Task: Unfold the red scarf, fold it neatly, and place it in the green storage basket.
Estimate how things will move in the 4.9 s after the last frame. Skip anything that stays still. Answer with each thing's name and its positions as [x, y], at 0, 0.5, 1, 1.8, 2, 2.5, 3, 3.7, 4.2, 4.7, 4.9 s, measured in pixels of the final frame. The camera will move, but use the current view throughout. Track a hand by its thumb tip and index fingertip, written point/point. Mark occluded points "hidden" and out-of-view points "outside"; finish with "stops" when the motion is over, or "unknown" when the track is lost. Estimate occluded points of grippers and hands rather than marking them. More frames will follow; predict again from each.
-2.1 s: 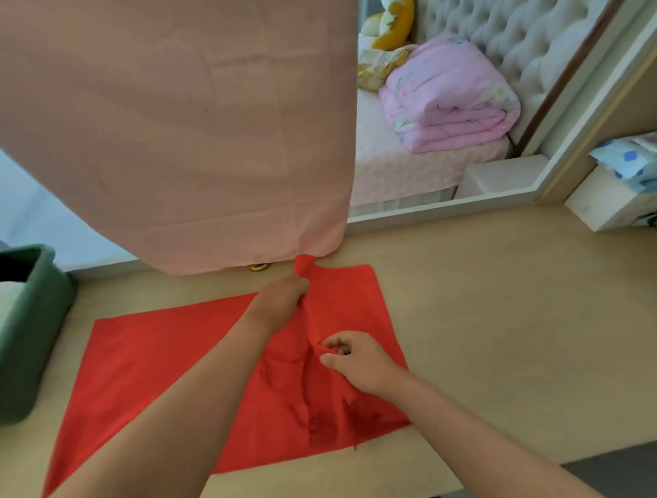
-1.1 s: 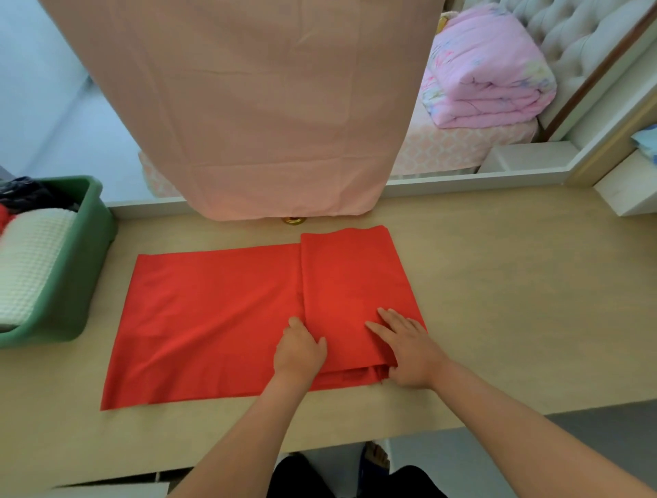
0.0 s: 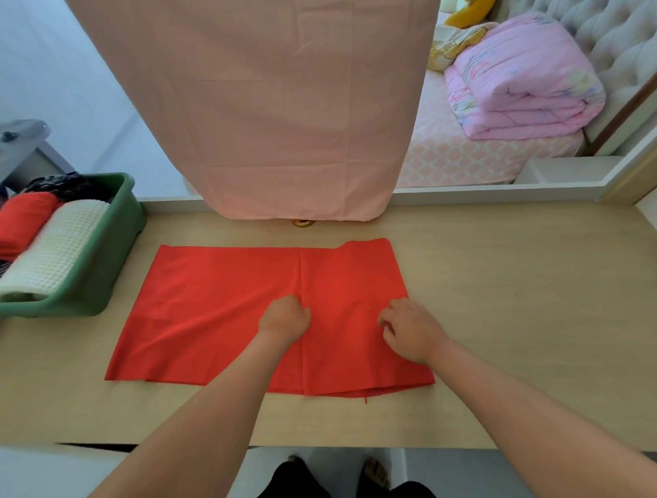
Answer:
red scarf: [262, 313] [265, 301] [279, 312] [277, 312] [277, 315] [278, 313] [281, 309] [312, 316] [296, 323] [273, 315] [299, 308]
left hand: [305, 307]/[297, 316] [313, 265]/[304, 246] [340, 290]/[331, 264] [324, 314]/[321, 322] [330, 316]/[329, 323] [330, 290]/[321, 286] [330, 273]/[329, 251] [301, 299]/[299, 283] [151, 320]/[132, 307] [190, 294]/[189, 290] [247, 294]/[257, 276]
right hand: [386, 327]/[381, 325] [366, 288]/[368, 259] [365, 292]/[373, 262] [336, 376]/[345, 316] [383, 365]/[368, 322] [397, 310]/[389, 298] [394, 290]/[399, 260] [346, 308]/[347, 284] [191, 343]/[183, 317] [207, 289]/[212, 280] [244, 270]/[248, 265]

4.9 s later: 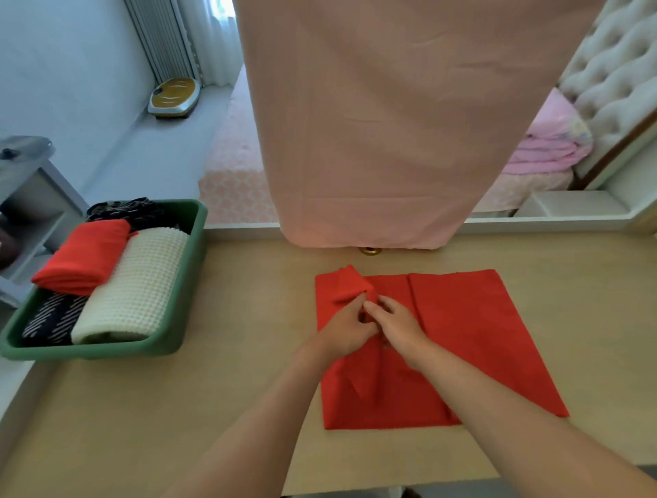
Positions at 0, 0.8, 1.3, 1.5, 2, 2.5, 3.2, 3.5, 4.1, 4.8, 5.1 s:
red scarf: [436, 339] [431, 346] [441, 346] [446, 350] [466, 341] [437, 349] [464, 339] [474, 343] [428, 343] [411, 357] [454, 373]
left hand: [380, 326]/[382, 308] [387, 369]/[369, 340] [374, 427]/[382, 368] [397, 421]/[383, 393] [384, 343]/[383, 316] [365, 295]/[358, 292] [384, 316]/[380, 297] [379, 333]/[365, 308] [343, 381]/[320, 379] [341, 363]/[338, 347] [446, 356]/[452, 329]
right hand: [366, 301]/[363, 296] [443, 338]/[451, 319] [445, 356]/[451, 330] [450, 383]/[454, 348] [418, 342]/[421, 328] [421, 290]/[426, 292] [405, 319]/[403, 295] [418, 338]/[421, 310] [418, 391]/[420, 352] [400, 410]/[395, 376] [463, 350]/[454, 337]

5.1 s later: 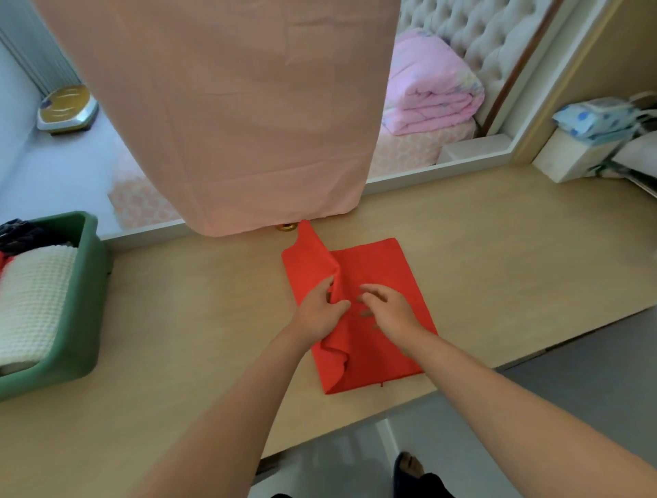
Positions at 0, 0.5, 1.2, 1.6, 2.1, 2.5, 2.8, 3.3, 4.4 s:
red scarf: [356, 318] [396, 311] [398, 312] [393, 314] [396, 305] [392, 308] [388, 307] [393, 310] [392, 311]
left hand: [347, 305]/[350, 279] [380, 317]/[388, 303] [392, 318]/[383, 312] [383, 294]/[372, 272] [379, 285]/[370, 271] [373, 281]/[358, 258] [382, 323]/[373, 292] [410, 389]/[384, 339] [399, 350]/[399, 338]
right hand: [363, 296]/[356, 286] [420, 326]/[414, 312] [429, 304]/[419, 287] [394, 263]/[397, 256] [411, 250]/[409, 232] [393, 276]/[390, 252] [401, 318]/[389, 291] [434, 375]/[410, 332] [421, 340]/[404, 325]

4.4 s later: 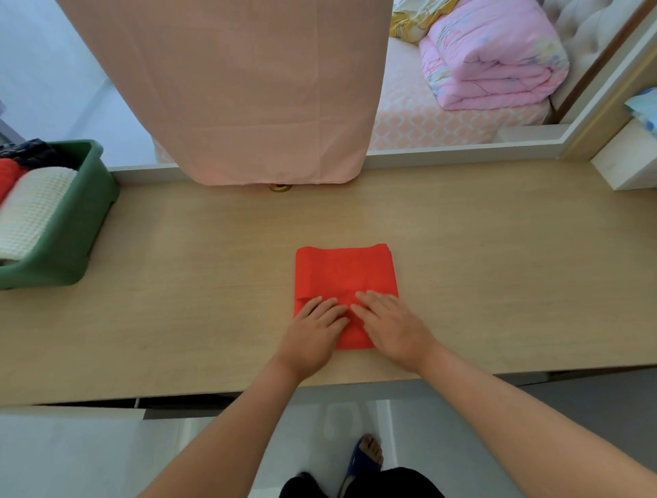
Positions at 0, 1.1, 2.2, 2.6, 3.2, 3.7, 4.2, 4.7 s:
red scarf: [346, 291] [349, 283] [225, 303] [150, 299] [145, 302] [91, 269] outside [11, 206]
left hand: [341, 332]/[347, 319] [310, 265]/[294, 255] [198, 287]/[203, 274] [139, 309]/[140, 278] [146, 281]/[146, 275] [79, 251]/[86, 238] outside [0, 195]/[5, 167]
right hand: [366, 327]/[357, 309] [386, 263]/[399, 254] [236, 323]/[239, 288] [146, 316]/[161, 289] [156, 290]/[169, 253] [102, 253]/[101, 207] outside/[14, 147] [9, 203]/[22, 166]

